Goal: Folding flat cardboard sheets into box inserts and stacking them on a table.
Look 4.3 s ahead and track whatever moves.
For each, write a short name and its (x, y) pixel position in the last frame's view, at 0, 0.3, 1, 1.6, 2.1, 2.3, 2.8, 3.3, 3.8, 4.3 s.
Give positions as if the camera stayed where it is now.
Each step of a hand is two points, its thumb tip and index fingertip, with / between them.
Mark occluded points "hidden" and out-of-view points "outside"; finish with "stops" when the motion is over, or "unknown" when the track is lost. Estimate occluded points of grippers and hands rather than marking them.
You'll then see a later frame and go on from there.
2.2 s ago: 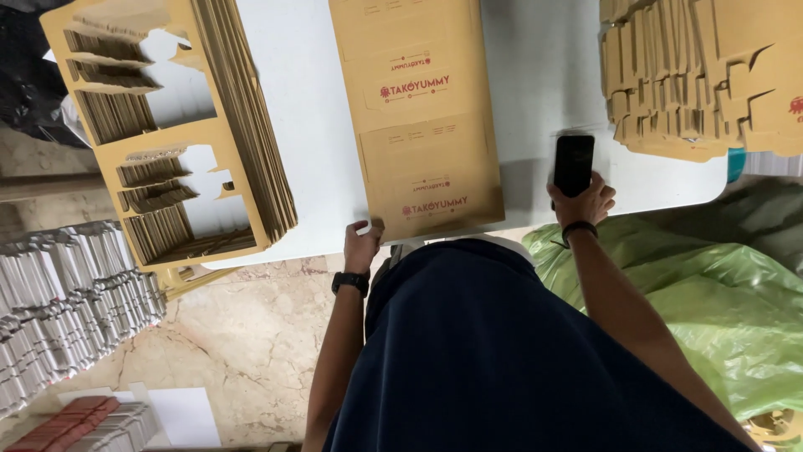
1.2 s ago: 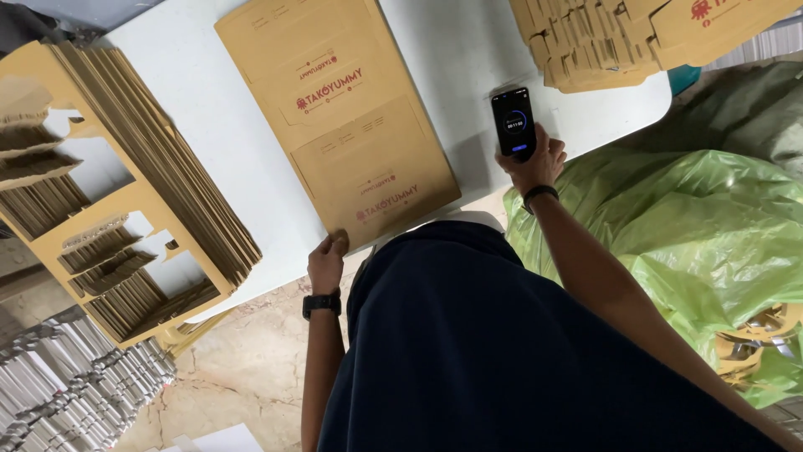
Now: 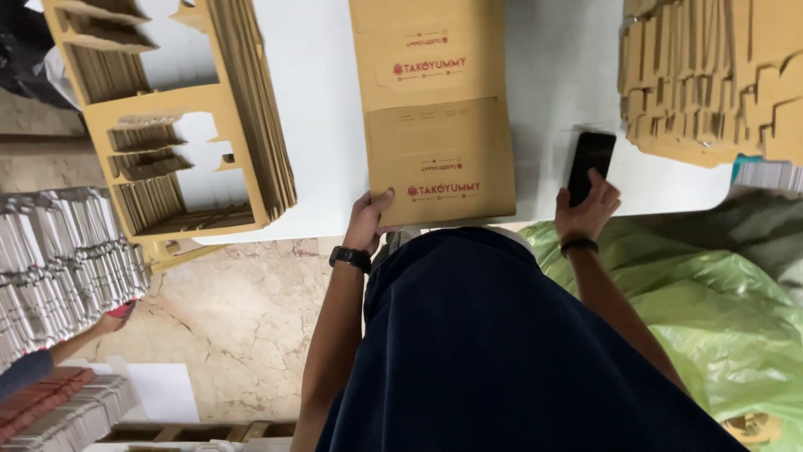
batch of long brown die-cut TAKOYUMMY sheets: (434, 94) (433, 93) (445, 80) (448, 78) (444, 85) (441, 87) (444, 83) (449, 44) (444, 78) (440, 77)
left hand: (394, 187)/(392, 188) (397, 199)/(377, 195) (394, 197)/(379, 189) (397, 198)/(386, 201) (382, 195)/(371, 182) (364, 161)/(359, 166) (359, 139)/(351, 115) (387, 40)/(380, 51) (380, 68)/(381, 88) (360, 147)/(355, 108)
right hand: (564, 191)/(590, 170) (519, 171)/(513, 175) (504, 182)/(515, 172) (497, 184)/(507, 173) (520, 168)/(528, 166) (544, 148)/(555, 129) (531, 93)/(510, 81) (501, 6)/(505, 29) (493, 46)/(501, 61) (523, 129)/(531, 100)

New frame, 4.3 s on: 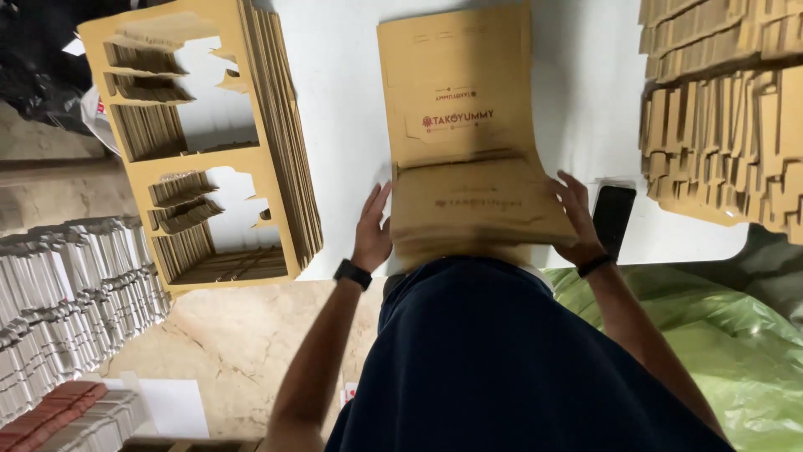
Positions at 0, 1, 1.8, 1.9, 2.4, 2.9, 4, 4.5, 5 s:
batch of long brown die-cut TAKOYUMMY sheets: (464, 144) (464, 179) stops
left hand: (390, 216)/(386, 180) (446, 290)/(409, 256) (417, 264)/(408, 265) (415, 264)/(407, 267) (437, 248)/(420, 257) (437, 258)/(424, 264) (432, 246)/(408, 255) (414, 233)/(410, 244) (416, 229)/(407, 251)
right hand: (545, 204)/(553, 176) (509, 295)/(531, 241) (429, 269)/(442, 274) (422, 267)/(438, 274) (432, 257)/(438, 263) (433, 262)/(439, 266) (436, 258)/(441, 258) (406, 223)/(420, 237) (417, 249)/(430, 258)

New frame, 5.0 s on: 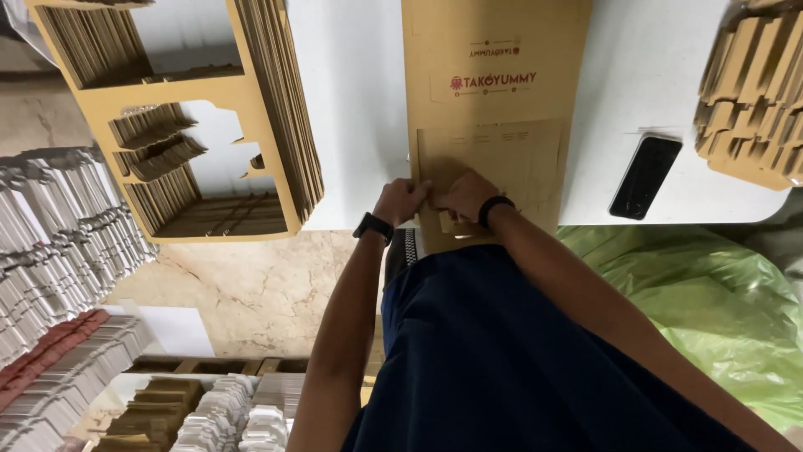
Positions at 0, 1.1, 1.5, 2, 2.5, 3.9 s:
left hand: (431, 181)/(418, 204) (434, 188)/(421, 203) (442, 189)/(426, 205) (442, 188)/(424, 203) (443, 189)/(431, 191) (436, 179)/(423, 181)
right hand: (435, 208)/(449, 218) (444, 198)/(451, 206) (447, 201)/(451, 211) (443, 195)/(447, 204) (433, 173)/(450, 198) (448, 193)/(456, 208)

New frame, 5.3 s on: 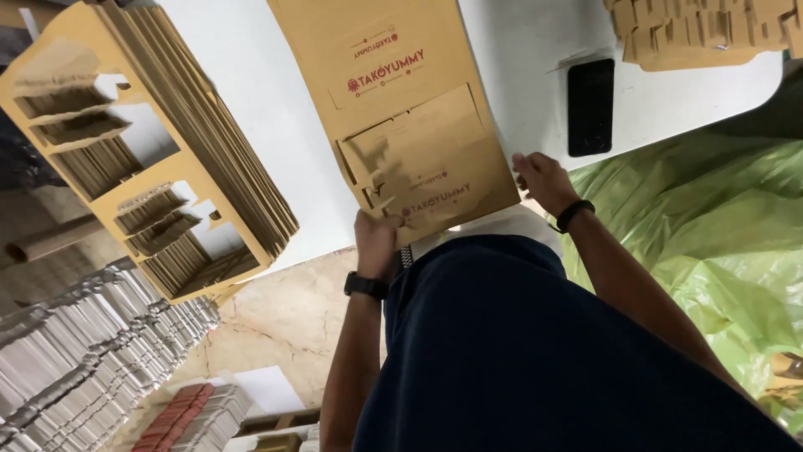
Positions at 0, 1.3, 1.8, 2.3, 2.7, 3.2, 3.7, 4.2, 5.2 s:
left hand: (413, 209)/(392, 196) (475, 163)/(414, 106) (473, 187)/(440, 117) (475, 183)/(444, 113) (466, 181)/(440, 117) (458, 158)/(412, 108) (461, 159)/(411, 106) stops
right hand: (512, 158)/(515, 171) (474, 170)/(492, 175) (477, 167)/(483, 172) (479, 167)/(476, 179) (475, 158)/(501, 160) (457, 155)/(481, 158) (465, 146)/(480, 161) (449, 142)/(465, 159) (481, 115)/(480, 135)

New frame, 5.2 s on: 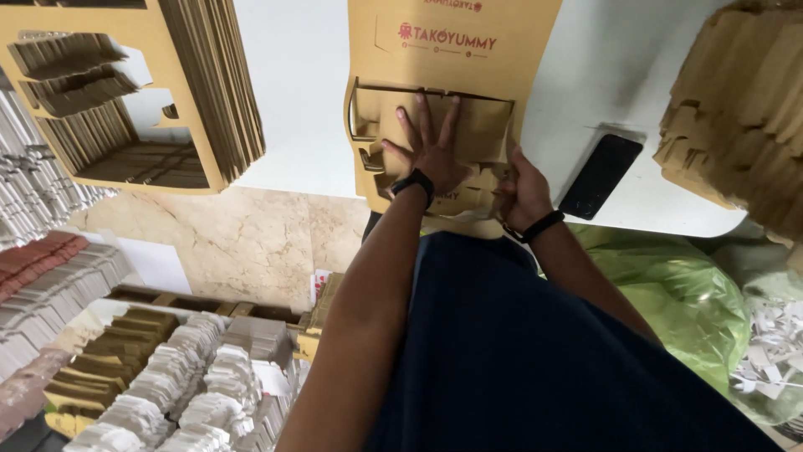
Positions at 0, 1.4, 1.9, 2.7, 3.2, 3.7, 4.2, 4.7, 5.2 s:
batch of long brown die-cut TAKOYUMMY sheets: (444, 78) (438, 97) (432, 98) (508, 137) outside (643, 341) (429, 175) (431, 83) (437, 81)
bundle of brown TAKOYUMMY box blanks: (433, 148) (432, 153) outside outside stops
left hand: (476, 175)/(456, 101) (438, 216)/(435, 187) (425, 227)/(413, 214) (456, 229)/(424, 191) unknown
right hand: (514, 150)/(502, 168) (444, 215)/(452, 208) outside outside (420, 325)/(467, 264) (516, 309)/(521, 289) (507, 244)/(507, 236) (473, 158)/(477, 153) (473, 154)/(491, 141)

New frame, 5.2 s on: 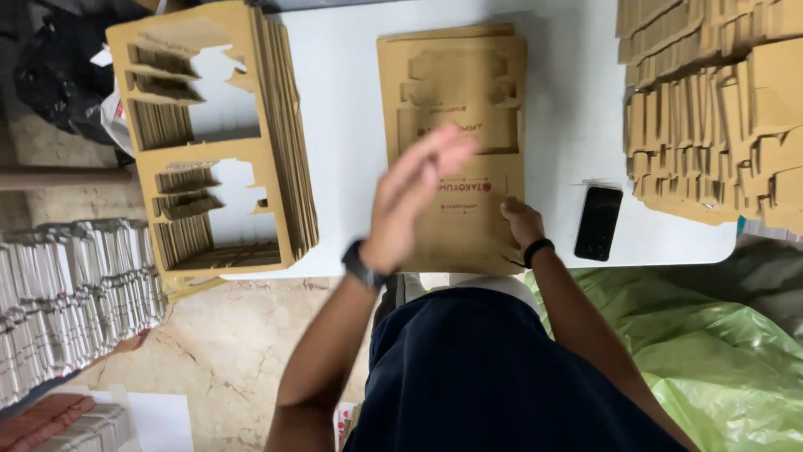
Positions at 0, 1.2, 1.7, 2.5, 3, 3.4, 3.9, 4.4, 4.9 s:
batch of long brown die-cut TAKOYUMMY sheets: (462, 161) (444, 170) (447, 168) (448, 165) (445, 164) (451, 156) (450, 158) (446, 165) (445, 171)
left hand: (430, 171)/(449, 128) (403, 286)/(379, 238) (401, 265)/(379, 233) (405, 273)/(387, 247) (402, 248)/(386, 244) (400, 243)/(391, 245) (408, 254)/(400, 252) (390, 260)/(399, 251) (408, 265)/(425, 271)
right hand: (501, 206)/(512, 201) (469, 206)/(496, 209) (485, 225)/(515, 210) (486, 169)/(497, 159) (394, 260)/(410, 270) (401, 252)/(417, 258) (406, 246)/(419, 247) (419, 254)/(432, 261) (435, 260)/(449, 267)

